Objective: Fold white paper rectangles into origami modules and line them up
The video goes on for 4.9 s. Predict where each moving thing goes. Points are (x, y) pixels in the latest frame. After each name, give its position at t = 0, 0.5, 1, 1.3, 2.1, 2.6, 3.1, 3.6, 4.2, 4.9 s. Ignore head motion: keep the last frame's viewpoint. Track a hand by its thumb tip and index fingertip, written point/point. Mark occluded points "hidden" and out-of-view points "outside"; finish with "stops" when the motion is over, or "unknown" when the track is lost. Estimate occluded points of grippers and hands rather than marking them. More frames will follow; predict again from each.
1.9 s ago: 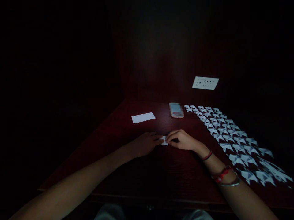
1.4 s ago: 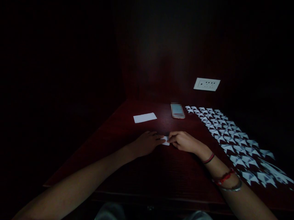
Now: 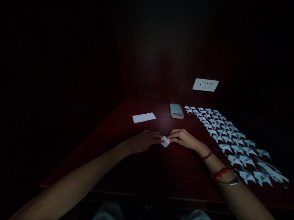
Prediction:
small folded white paper: (165, 141) (166, 142) (166, 142) (166, 141) (163, 141) (162, 141) (163, 140) (162, 140) (165, 135) (164, 137)
left hand: (152, 142)/(166, 142) (150, 142)/(166, 142) (151, 142)/(167, 142) (151, 142)/(167, 141) (150, 141)/(165, 141) (147, 139)/(164, 140) (146, 139)/(163, 141) (148, 137)/(164, 138) (157, 142)/(166, 138) (156, 142)/(165, 139)
right hand: (171, 140)/(167, 140) (167, 135)/(166, 137) (166, 135)/(166, 137) (167, 135)/(167, 135) (172, 142)/(164, 142) (171, 142)/(162, 142) (172, 142)/(166, 143) (170, 142)/(164, 141) (169, 134)/(166, 132) (169, 136)/(167, 135)

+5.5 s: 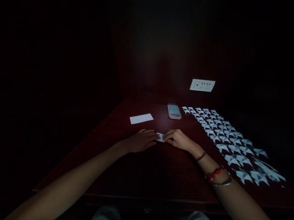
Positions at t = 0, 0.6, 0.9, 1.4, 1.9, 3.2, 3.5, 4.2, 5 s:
left hand: (156, 144)/(161, 139) (157, 146)/(161, 137) (157, 145)/(162, 139) (155, 144)/(162, 138) (155, 144)/(162, 139) (155, 143)/(161, 139) (157, 143)/(161, 136) (155, 134)/(159, 130) (156, 147)/(163, 142)
right hand: (167, 140)/(163, 143) (168, 142)/(163, 144) (168, 141)/(163, 143) (168, 141)/(162, 140) (172, 141)/(167, 142) (170, 139)/(163, 137) (164, 143)/(162, 141) (166, 135)/(163, 136) (167, 142)/(164, 141)

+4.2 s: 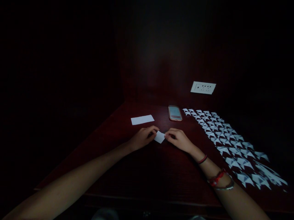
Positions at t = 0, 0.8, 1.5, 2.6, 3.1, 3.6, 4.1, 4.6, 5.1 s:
small folded white paper: (159, 137) (162, 143) stops
left hand: (156, 135)/(160, 131) (157, 148)/(164, 144) (158, 149)/(165, 145) (158, 148)/(166, 144) (158, 148)/(166, 145) (157, 147)/(166, 144) (155, 146)/(166, 144) stops
right hand: (166, 137)/(164, 138) (168, 143)/(165, 142) (167, 142)/(166, 143) (169, 144)/(165, 147) (169, 144)/(165, 147) (171, 143)/(164, 144) (173, 145)/(167, 146) (171, 144)/(164, 145) (172, 141)/(165, 140)

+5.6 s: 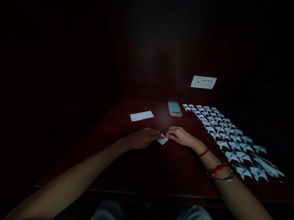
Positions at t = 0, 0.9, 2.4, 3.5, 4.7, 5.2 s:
left hand: (153, 139)/(167, 139) (154, 141)/(167, 139) (147, 137)/(163, 139) (154, 137)/(162, 138) (153, 148)/(162, 138) (155, 148)/(162, 141)
right hand: (169, 136)/(166, 138) (167, 135)/(166, 136) (169, 139)/(162, 139) (169, 140)/(163, 138) (165, 140)/(161, 138) (165, 141)/(161, 141)

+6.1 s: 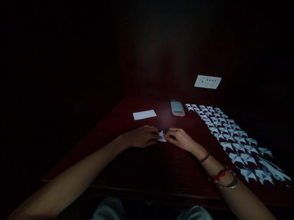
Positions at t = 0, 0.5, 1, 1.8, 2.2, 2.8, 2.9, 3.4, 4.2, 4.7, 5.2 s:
right hand: (168, 138)/(166, 139) (167, 135)/(166, 138) (168, 135)/(167, 138) (168, 136)/(167, 138) (172, 133)/(168, 132) (173, 139)/(166, 140) (175, 137)/(168, 137) (167, 139)/(165, 137) (170, 138)/(168, 139) (170, 139)/(165, 136) (170, 140)/(166, 139)

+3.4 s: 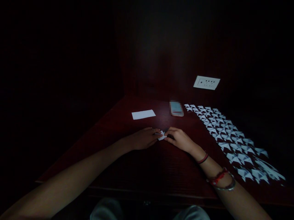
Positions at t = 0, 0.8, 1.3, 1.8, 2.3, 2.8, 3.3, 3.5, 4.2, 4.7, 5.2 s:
left hand: (157, 141)/(165, 137) (154, 142)/(164, 139) (154, 143)/(164, 140) (154, 143)/(165, 139) (153, 143)/(165, 140) (151, 142)/(165, 139) (153, 142)/(165, 140) (153, 142)/(165, 139) (153, 141)/(164, 140) (151, 139)/(164, 139) (157, 141)/(161, 137)
right hand: (166, 139)/(164, 137) (169, 138)/(167, 139) (169, 139)/(165, 136) (169, 140)/(165, 139) (171, 140)/(164, 139) (171, 143)/(168, 144) (171, 140)/(162, 140) (172, 141)/(162, 140) (173, 140)/(165, 140) (172, 138)/(164, 138) (170, 142)/(163, 138)

